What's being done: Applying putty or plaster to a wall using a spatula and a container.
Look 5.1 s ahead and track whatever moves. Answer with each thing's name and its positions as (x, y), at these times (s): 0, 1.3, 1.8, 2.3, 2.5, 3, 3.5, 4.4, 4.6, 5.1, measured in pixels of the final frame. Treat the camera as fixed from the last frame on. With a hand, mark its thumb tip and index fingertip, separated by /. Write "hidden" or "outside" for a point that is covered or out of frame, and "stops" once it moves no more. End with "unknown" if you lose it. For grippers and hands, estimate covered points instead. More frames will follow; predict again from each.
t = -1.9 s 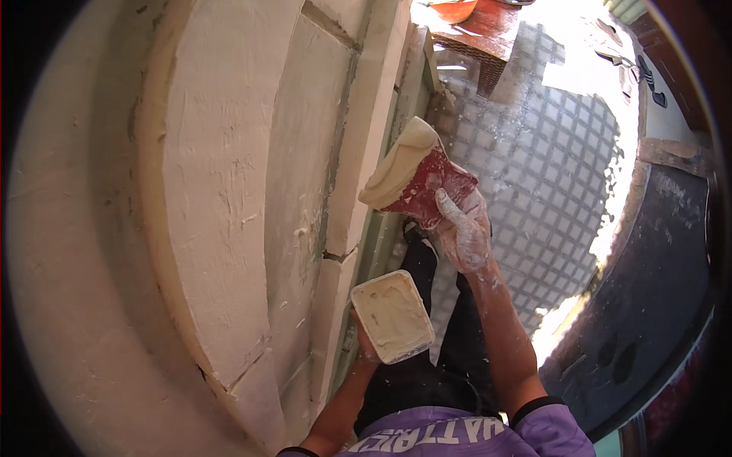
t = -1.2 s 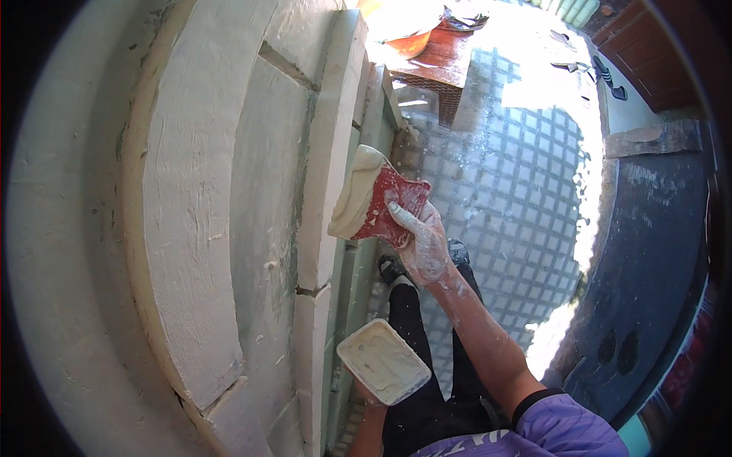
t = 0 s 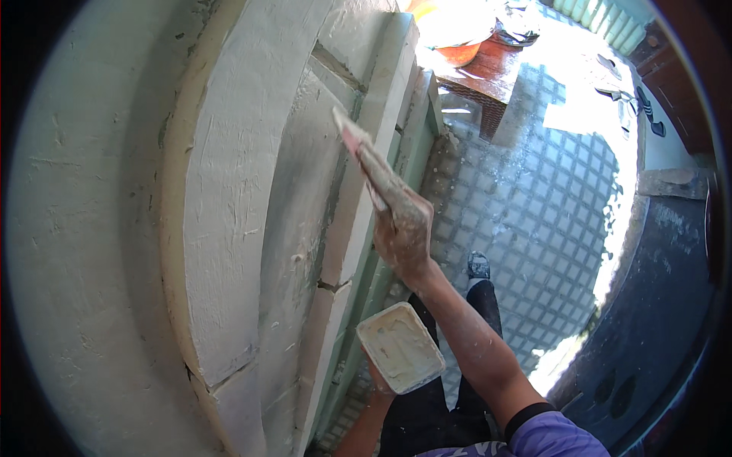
red plastic putty spatula: (360, 154) (298, 177) (292, 194) (305, 210) (375, 151) (354, 106) (347, 150) (305, 246) (338, 79) (443, 255)
white rectangular putty tub: (400, 347) (398, 354) (398, 357) (402, 352) (407, 347) (401, 350) (411, 345) (402, 351) (407, 346) (418, 292)
left hand: (358, 348)/(389, 326) (363, 350)/(386, 332) (359, 354)/(385, 332) (367, 351)/(391, 333) (374, 352)/(398, 331) (362, 345)/(399, 324) (369, 347)/(403, 325) (360, 351)/(391, 329) (366, 345)/(397, 324) (375, 283)/(411, 261)
right hand: (377, 187)/(361, 152) (309, 210)/(285, 185) (305, 241)/(281, 208) (328, 246)/(304, 212) (373, 178)/(368, 139) (362, 133)/(351, 96) (360, 187)/(347, 152) (328, 256)/(306, 238) (355, 104)/(348, 70) (452, 263)/(458, 239)

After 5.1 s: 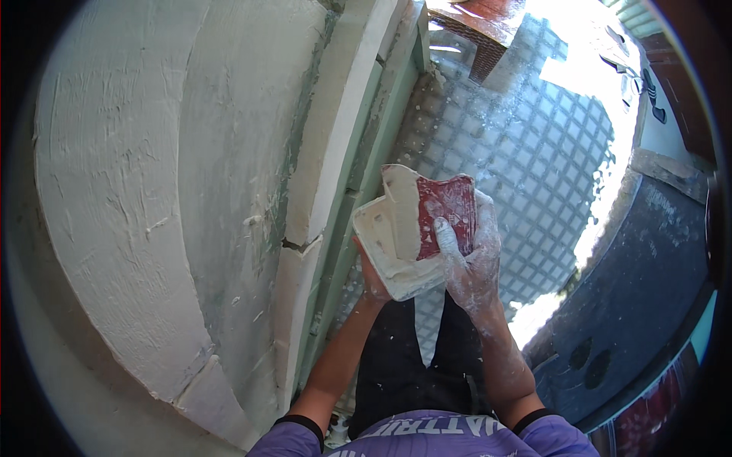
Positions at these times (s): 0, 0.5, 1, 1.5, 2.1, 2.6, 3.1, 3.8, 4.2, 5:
red plastic putty spatula: (429, 214) (437, 223) (438, 208) (444, 206) (439, 22) outside (430, 26) (286, 222) (243, 184) (297, 116)
white rectangular putty tub: (396, 247) (421, 216) (422, 201) (423, 200) (392, 242) (381, 255) (388, 246) (393, 271) (389, 271) (390, 280)
left hand: (347, 237)/(388, 211) (366, 214)/(413, 190) (374, 199)/(417, 177) (374, 198)/(427, 176) (349, 237)/(385, 218) (337, 252)/(371, 235) (343, 246)/(378, 227) (369, 299)/(383, 275) (388, 315)/(388, 288) (354, 277)/(389, 259)
right hand: (439, 224)/(447, 195) (448, 239)/(443, 211) (440, 217)/(442, 187) (459, 204)/(457, 173) (452, 34)/(456, 19) outside (442, 45)/(453, 22) (307, 256)/(297, 219) (269, 230)/(248, 183) (306, 169)/(300, 133)

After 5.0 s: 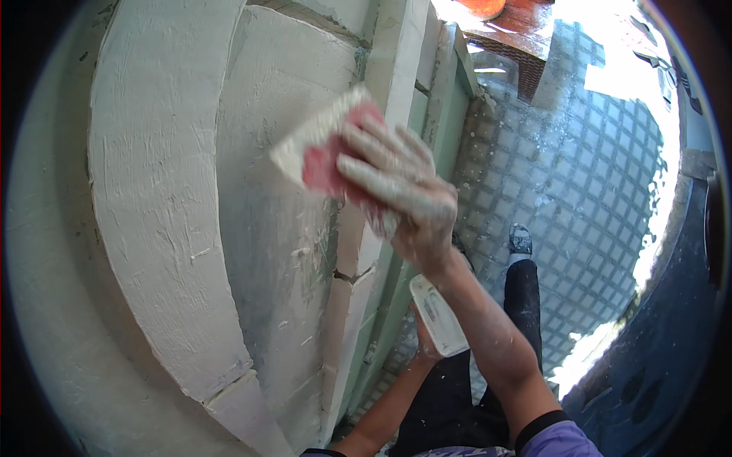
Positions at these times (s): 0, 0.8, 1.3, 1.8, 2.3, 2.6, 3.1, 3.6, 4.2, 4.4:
red plastic putty spatula: (334, 154) (266, 93) (332, 119) (315, 115) (282, 147) (299, 220) (333, 197) (363, 117) (363, 39) (358, 87)
white rectangular putty tub: (446, 311) (447, 311) (458, 317) (458, 322) (453, 325) (455, 323) (456, 322) (448, 323) stops
left hand: (410, 307)/(446, 289) (406, 310)/(444, 291) (420, 316)/(455, 296) (425, 320)/(456, 301) (419, 322)/(451, 304) (420, 322)/(450, 309) (422, 319)/(455, 304) (416, 320)/(447, 306) (417, 313)/(450, 295) (412, 315)/(447, 297)
right hand: (347, 204)/(337, 171) (290, 100)/(240, 107) (365, 142)/(338, 108) (328, 165)/(320, 115) (287, 191)/(258, 150) (324, 258)/(298, 225) (354, 225)/(328, 196) (369, 180)/(350, 114) (385, 67)/(376, 65) (367, 96)/(372, 90)

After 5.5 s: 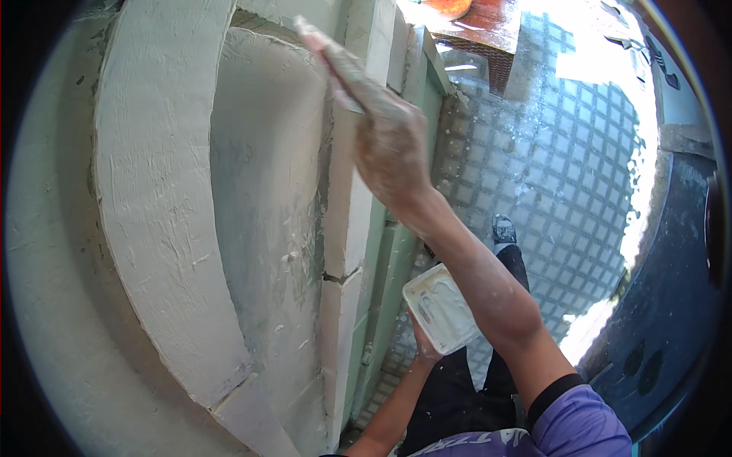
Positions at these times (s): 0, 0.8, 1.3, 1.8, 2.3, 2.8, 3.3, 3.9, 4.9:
red plastic putty spatula: (328, 63) (337, 342) (507, 404) (461, 424) (514, 341) (603, 200) (567, 145) (498, 103) outside
white rectangular putty tub: (444, 308) (443, 296) (471, 328) (467, 364) (500, 320) (549, 206) (496, 161) (479, 170) (475, 225)
left hand: (405, 312)/(435, 293) (436, 319)/(434, 292) (390, 321)/(462, 293) (379, 345)/(471, 327) (402, 312)/(503, 264) (463, 220)/(530, 163) (419, 181)/(468, 138) (420, 183)/(462, 148) (427, 232)/(462, 202)
right hand: (330, 119)/(312, 80) (376, 336)/(333, 311) (523, 409)/(548, 359) (463, 427)/(471, 403) (512, 359)/(535, 299) (620, 238)/(631, 190) (575, 172)/(579, 149) (527, 138)/(520, 113) (358, 2)/outside

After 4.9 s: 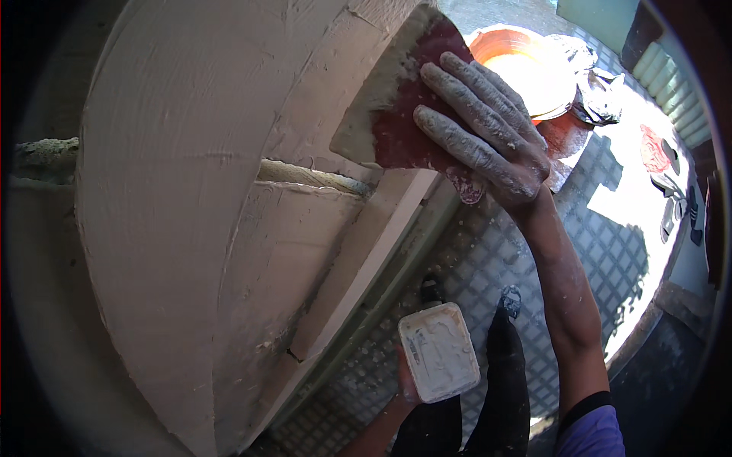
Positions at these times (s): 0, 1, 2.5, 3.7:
red plastic putty spatula: (412, 105) (352, 90) (336, 215) (429, 210)
white rectangular putty tub: (438, 352) (448, 353) (454, 359) (446, 359)
left hand: (394, 342)/(438, 324) (403, 344)/(444, 330) (408, 352)/(450, 339) (398, 347)/(439, 334)
right hand: (423, 143)/(393, 108) (391, 143)/(352, 101) (357, 256)/(325, 235) (431, 236)/(434, 204)

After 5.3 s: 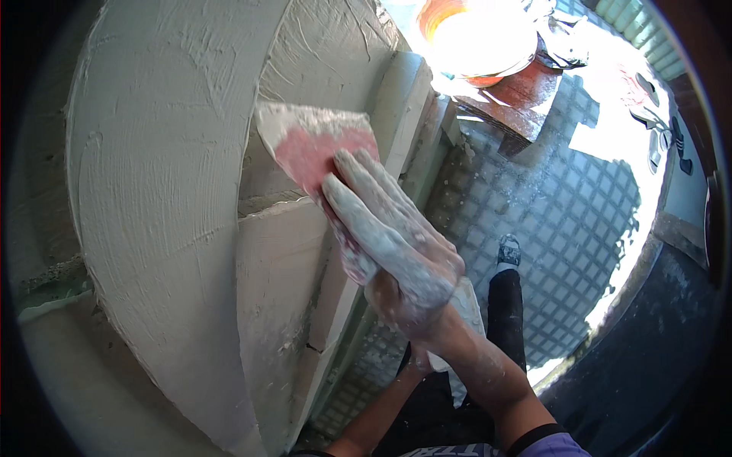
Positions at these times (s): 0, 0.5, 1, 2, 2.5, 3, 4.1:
red plastic putty spatula: (324, 166) (366, 55) (330, 72) (311, 137) (285, 223) (310, 174) (297, 250)
white rectangular putty tub: hidden (446, 326) (441, 323) (440, 325) (433, 329) (425, 346) (435, 350)
right hand: (327, 255)/(299, 202) (382, 123)/(365, 73) (348, 141)/(324, 92) (332, 186)/(310, 149) (299, 249)/(271, 208) (314, 206)/(285, 185) (342, 252)/(303, 230)

